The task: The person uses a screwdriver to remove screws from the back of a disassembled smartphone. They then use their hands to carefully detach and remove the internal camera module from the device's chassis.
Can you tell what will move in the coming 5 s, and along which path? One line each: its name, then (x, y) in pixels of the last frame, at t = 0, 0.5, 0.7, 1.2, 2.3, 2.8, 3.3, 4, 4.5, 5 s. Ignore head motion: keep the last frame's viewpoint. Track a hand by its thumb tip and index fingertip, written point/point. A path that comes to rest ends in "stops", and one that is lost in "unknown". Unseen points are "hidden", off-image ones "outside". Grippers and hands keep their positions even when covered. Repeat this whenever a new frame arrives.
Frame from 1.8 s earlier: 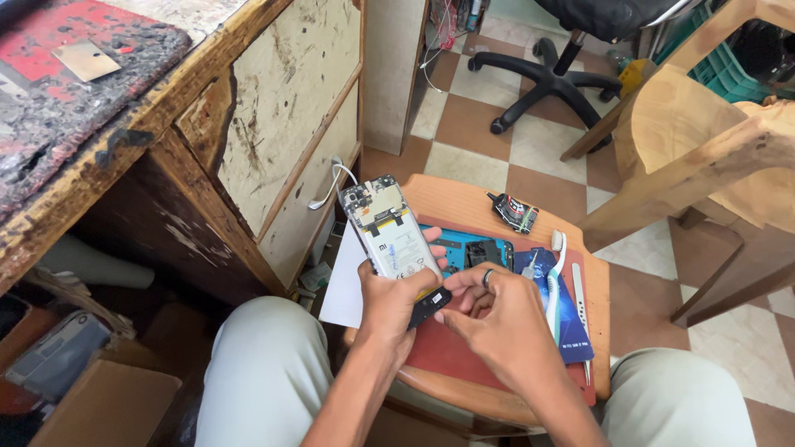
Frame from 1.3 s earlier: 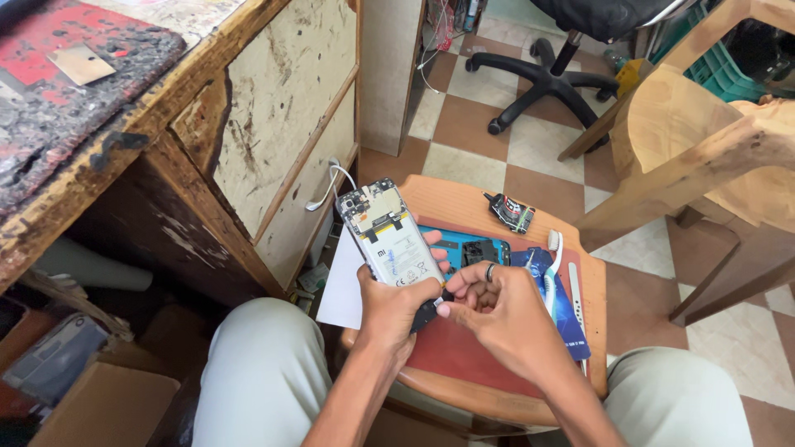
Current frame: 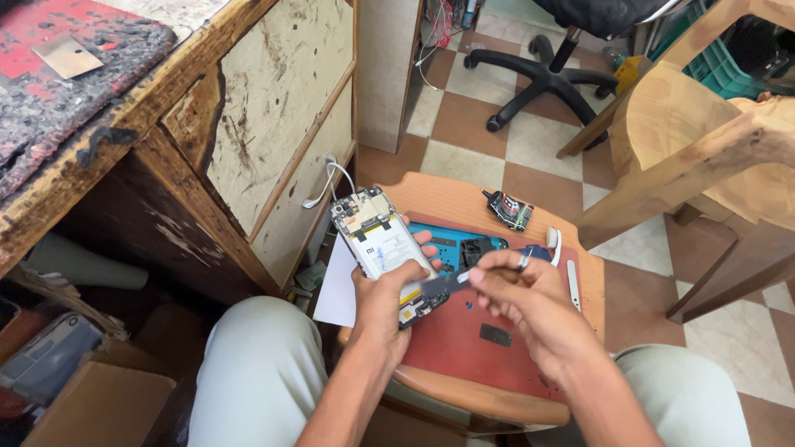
opened smartphone chassis with battery: (388, 255) (388, 258) (388, 260) (400, 256) (415, 251) (453, 283) (467, 294) (464, 295) stops
black plastic speaker cover: (445, 284) (464, 259) (455, 249) (461, 249) hidden hidden hidden hidden hidden hidden
phone motherboard with metal shields: (365, 211) (363, 217) (364, 219) (381, 210) (407, 191) (468, 227) (489, 239) (486, 242) (483, 237) (482, 235)
small black camera module: (344, 210) (351, 209) (353, 208) (360, 208) (382, 188) (453, 210) (476, 224) (477, 227) (472, 220) (470, 219)
left hand: (423, 269)/(408, 222) (419, 265)/(405, 226) (421, 264)/(406, 227) (394, 226)/(422, 221) (361, 218)/(445, 212) (424, 237)/(495, 260) (440, 252)/(498, 277) (445, 251)/(497, 289) (439, 246)/(496, 281) (437, 241)/(501, 265)
right hand: (475, 277)/(478, 269) (480, 263)/(473, 254) (473, 275)/(467, 261) (481, 274)/(475, 257) (469, 312)/(462, 305) (517, 267)/(508, 270) (511, 273)/(507, 256) (503, 274)/(505, 273) (491, 277)/(504, 267) (518, 264)/(515, 249)

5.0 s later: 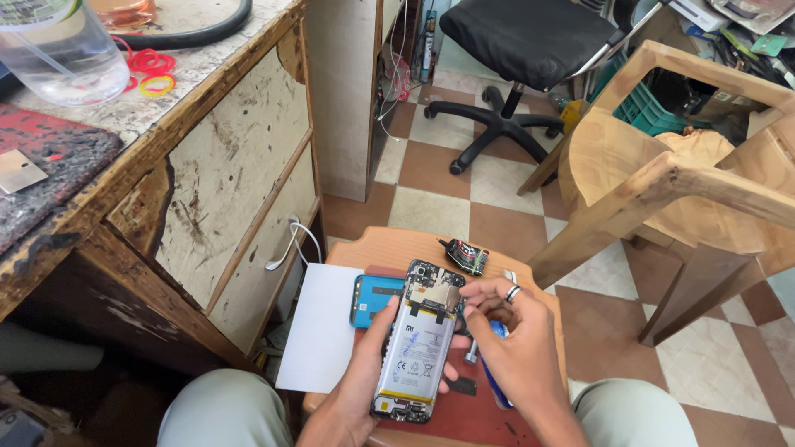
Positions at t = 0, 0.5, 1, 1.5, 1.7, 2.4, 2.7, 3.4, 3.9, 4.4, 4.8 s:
opened smartphone chassis with battery: (417, 341) (428, 354) (417, 355) (409, 358) (407, 357) (403, 354) (401, 351) stops
phone motherboard with metal shields: (434, 286) (442, 295) (422, 296) (413, 300) (408, 299) (399, 297) (403, 295) (400, 295) (401, 290) stops
left hand: (390, 295)/(454, 312) (407, 305)/(466, 332) (395, 304)/(448, 333) (384, 308)/(434, 336) (382, 309)/(432, 337) (373, 307)/(433, 331) (370, 304)/(432, 326) stops
right hand: (468, 311)/(465, 297) (458, 309)/(457, 288) (433, 292)/(435, 293) (424, 294)/(424, 297) (423, 294)/(421, 295) (417, 290)/(420, 297) (415, 284)/(417, 286) (411, 288)/(412, 284) (415, 279)/(416, 284) (423, 273)/(417, 281) (422, 276)/(420, 276)

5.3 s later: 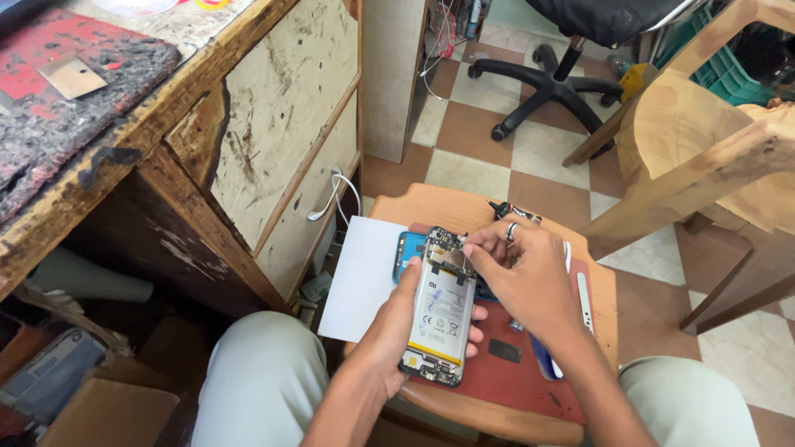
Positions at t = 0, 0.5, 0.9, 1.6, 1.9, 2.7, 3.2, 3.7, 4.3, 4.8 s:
opened smartphone chassis with battery: (442, 307) (443, 307) (435, 313) (430, 310) (396, 288) (413, 291) (435, 314) (437, 321) stops
phone motherboard with metal shields: (447, 252) (448, 251) (437, 257) (430, 255) (390, 235) (412, 237) (434, 253) (440, 258) (439, 271) (439, 266)
left hand: (412, 260)/(469, 285) (420, 260)/(462, 284) (410, 263)/(456, 301) (399, 262)/(454, 288) (359, 248)/(417, 266) (375, 255)/(439, 260) (409, 267)/(466, 301) (416, 272)/(467, 302) (417, 275)/(460, 301) (416, 273)/(461, 307)
right hand: (473, 250)/(471, 241) (463, 249)/(463, 245) (449, 253)/(451, 263) (452, 250)/(449, 260) (451, 260)/(453, 265) (448, 257)/(446, 246) (443, 259)/(443, 253) (443, 262)/(442, 250) (446, 267)/(444, 264) (443, 264)/(445, 259)

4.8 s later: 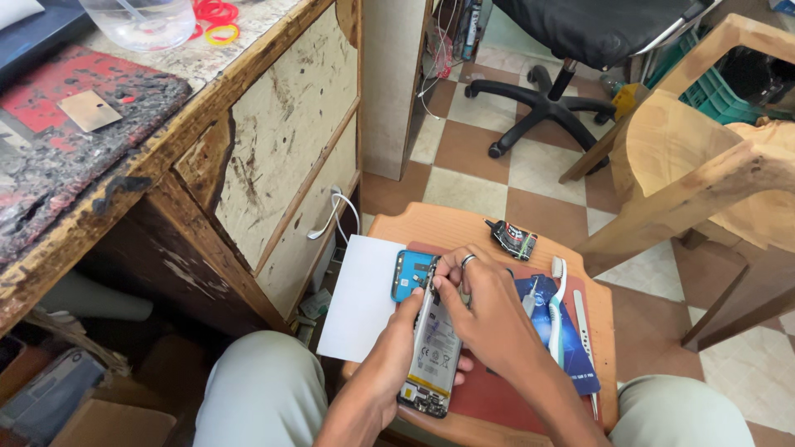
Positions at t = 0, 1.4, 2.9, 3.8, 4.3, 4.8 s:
opened smartphone chassis with battery: (435, 341) (410, 324) (424, 314) (394, 300) (450, 327) (473, 289)
phone motherboard with metal shields: (437, 283) (414, 270) (425, 258) (382, 245) (467, 272) (484, 283)
small black camera module: hidden (399, 258) (413, 246) (362, 238) (456, 255) hidden
left hand: (414, 291)/(459, 324) (380, 283)/(440, 302) (393, 270)/(456, 295) (352, 265)/(417, 265) (431, 276)/(487, 311) (474, 308)/(466, 280)
right hand: (440, 282)/(443, 277) (461, 276)/(459, 274) (453, 282)/(445, 269) (463, 294)/(456, 287) (494, 264)/(488, 256) (514, 241)/(459, 243)

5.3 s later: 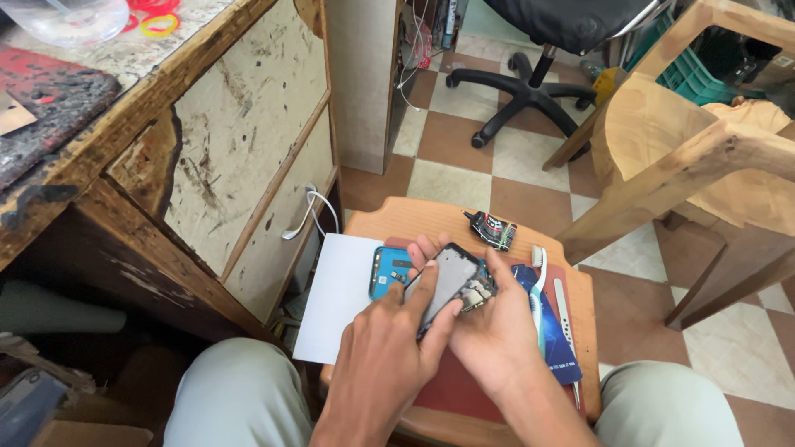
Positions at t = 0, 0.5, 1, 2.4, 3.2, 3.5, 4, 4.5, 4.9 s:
opened smartphone chassis with battery: (440, 288) (420, 280) (400, 312) (367, 292) (369, 288) (367, 288) (357, 289) (373, 306) (397, 323)
phone motherboard with metal shields: (476, 291) (466, 284) (475, 280) (408, 269) (414, 274) (415, 276) (410, 273) (419, 289) (437, 287)
small black camera module: hidden hidden hidden (384, 280) (393, 286) (395, 286) (389, 282) (397, 292) (451, 262)
left hand: (455, 307)/(430, 264) (415, 277)/(426, 305) (369, 263)/(427, 283) (401, 286)/(396, 269) (409, 291)/(403, 268) (411, 291)/(407, 271) (408, 288)/(400, 268) (415, 299)/(409, 281) (440, 343)/(432, 305)
right hand: (486, 250)/(439, 240) (496, 242)/(444, 242) (509, 240)/(459, 241) (430, 282)/(428, 269) (446, 278)/(443, 278) (445, 278)/(446, 287) (442, 268)/(438, 269) (442, 271)/(431, 268) (455, 270)/(448, 265)

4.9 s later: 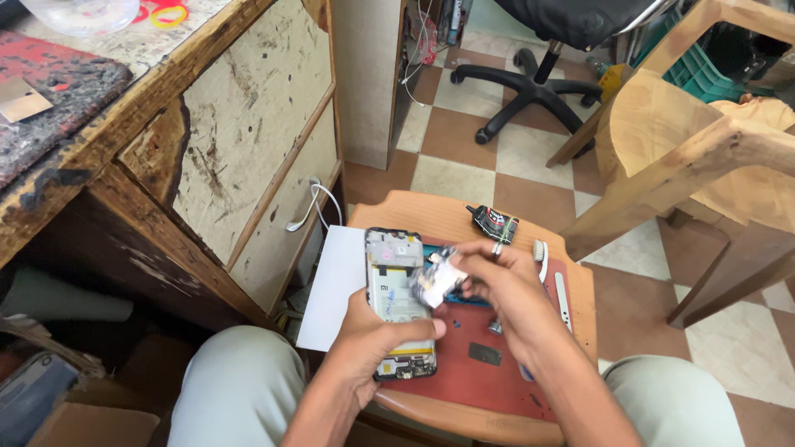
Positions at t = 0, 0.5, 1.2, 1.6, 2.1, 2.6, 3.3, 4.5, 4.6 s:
opened smartphone chassis with battery: (399, 302) (398, 298) (399, 286) (370, 270) stops
phone motherboard with metal shields: (439, 277) (489, 224) (446, 253) (415, 253) (427, 263) (428, 267) (428, 266) (388, 268) (388, 267)
small black camera module: (452, 252) (513, 220) (431, 241) (426, 253) (419, 270) (423, 279) hidden hidden hidden
left hand: (441, 331)/(433, 294) (424, 332)/(412, 285) (394, 294)/(366, 236) (421, 275)/(434, 259) (426, 287)/(443, 274) (430, 291)/(442, 261) (418, 296)/(427, 257) (392, 284)/(401, 278) (391, 286)/(401, 279)
right hand: (457, 260)/(450, 256) (511, 233)/(509, 227) (464, 265)/(466, 259) (424, 301)/(424, 288) (430, 281)/(433, 264) (431, 274)/(429, 266) (428, 272)/(425, 273) (447, 288)/(454, 280) (449, 288)/(454, 283)

